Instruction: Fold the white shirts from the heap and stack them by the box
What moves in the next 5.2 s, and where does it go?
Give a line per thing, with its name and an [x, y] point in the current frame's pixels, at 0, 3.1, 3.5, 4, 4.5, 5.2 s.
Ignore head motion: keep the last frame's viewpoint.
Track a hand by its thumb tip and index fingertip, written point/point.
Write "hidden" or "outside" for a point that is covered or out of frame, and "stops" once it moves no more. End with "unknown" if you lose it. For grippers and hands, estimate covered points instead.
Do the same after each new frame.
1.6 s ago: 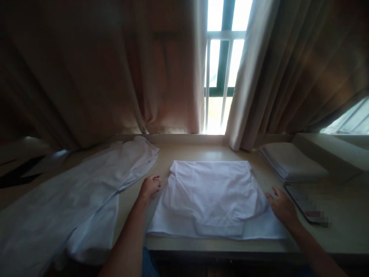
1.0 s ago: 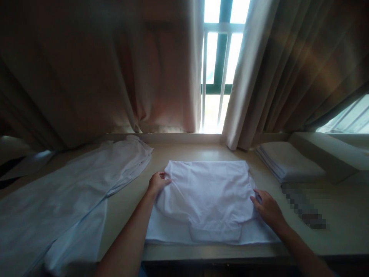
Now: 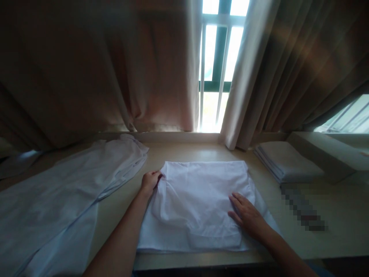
white shirt: [205, 203] [208, 207] [233, 206] [240, 202] [234, 204] [221, 213]
left hand: [163, 171]/[161, 173] [166, 196]/[166, 187] [232, 172]/[224, 162] [263, 227]/[256, 207] [207, 239]/[213, 216] [187, 222]/[189, 207]
right hand: [231, 212]/[229, 198] [215, 183]/[205, 179] [235, 170]/[216, 169] [248, 184]/[243, 182] [246, 192]/[239, 178] [234, 181]/[232, 180]

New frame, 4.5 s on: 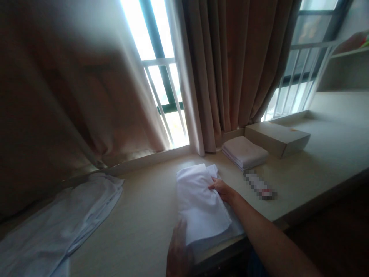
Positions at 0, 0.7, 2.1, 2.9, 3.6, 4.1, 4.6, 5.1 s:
white shirt: [203, 205] [194, 217] [192, 218] [192, 220] [189, 220] [192, 219] [190, 216] [188, 218]
left hand: [184, 246]/[186, 223] [164, 238]/[165, 223] [154, 235]/[156, 226] [156, 233]/[158, 229] [157, 231]/[156, 229] [172, 226]/[175, 211] [222, 240]/[220, 213] [222, 217]/[218, 210]
right hand: [209, 190]/[203, 180] [200, 184]/[198, 184] [220, 188]/[219, 187] [223, 188]/[221, 188] [222, 188]/[218, 185] [222, 183]/[225, 187] [224, 183]/[227, 185] [220, 180]/[226, 189]

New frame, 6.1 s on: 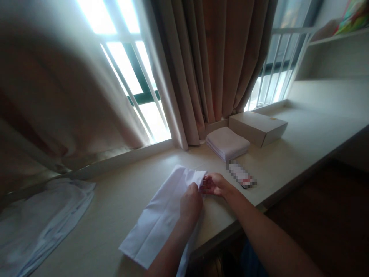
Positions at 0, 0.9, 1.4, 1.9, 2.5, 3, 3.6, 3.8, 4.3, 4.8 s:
white shirt: [167, 217] [167, 217] [168, 217] [167, 217] [166, 218] [164, 219] [162, 211] [163, 214] stops
left hand: [196, 192]/[198, 192] [204, 199]/[205, 196] [204, 194]/[200, 181] [200, 188]/[202, 178] [208, 198]/[204, 183] [204, 198]/[201, 183] [198, 201]/[200, 197] [201, 199]/[202, 190] [202, 201]/[201, 187] [203, 212]/[209, 198]
right hand: [203, 181]/[201, 180] [214, 180]/[213, 178] [207, 186]/[206, 184] [200, 183]/[198, 185] [206, 176]/[208, 178] [203, 177]/[205, 177] [205, 190]/[203, 187] [205, 191]/[207, 192] [209, 193]/[211, 193] [211, 200]/[211, 192]

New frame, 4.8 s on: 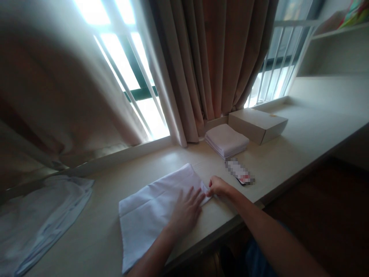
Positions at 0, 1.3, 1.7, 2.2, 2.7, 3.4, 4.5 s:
left hand: [201, 209]/[207, 195] [200, 215]/[207, 202] [200, 216]/[207, 202] [200, 216]/[207, 202] [200, 216]/[206, 202] [197, 174]/[194, 165] [196, 208]/[201, 193]
right hand: [209, 197]/[210, 190] [190, 167]/[192, 160] [196, 159]/[198, 153] [198, 188]/[202, 187] [210, 203]/[208, 202] [209, 207]/[209, 207] [198, 215]/[196, 203]

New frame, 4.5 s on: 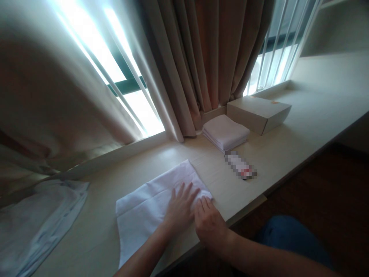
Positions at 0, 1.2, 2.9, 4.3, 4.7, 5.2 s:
left hand: [195, 206]/[199, 190] [198, 208]/[198, 188] [194, 207]/[193, 187] [132, 248]/[131, 227] [113, 238]/[117, 236] outside/[120, 261]
right hand: [197, 215]/[195, 202] [172, 176]/[184, 164] [168, 197]/[175, 183] [181, 196]/[185, 183] stops

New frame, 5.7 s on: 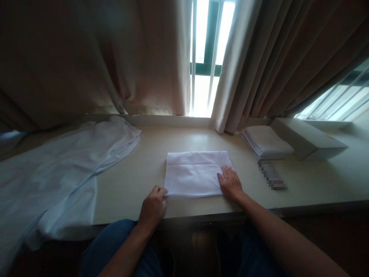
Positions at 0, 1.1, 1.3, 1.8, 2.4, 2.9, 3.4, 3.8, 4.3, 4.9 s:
left hand: [163, 197]/[168, 193] [184, 198]/[187, 197] [188, 198]/[190, 195] [185, 196]/[186, 199] [183, 192]/[181, 197] [183, 196]/[185, 195] [166, 191]/[165, 194] [170, 196]/[163, 191] [167, 193]/[162, 192] [179, 194]/[178, 189]
right hand: [219, 175]/[222, 167] [194, 196]/[192, 187] [194, 196]/[193, 186] [199, 198]/[195, 187] [198, 197]/[193, 187] [198, 190]/[197, 191] [194, 201]/[196, 189] [231, 186]/[233, 180] [241, 186]/[240, 182] [243, 185]/[241, 185]

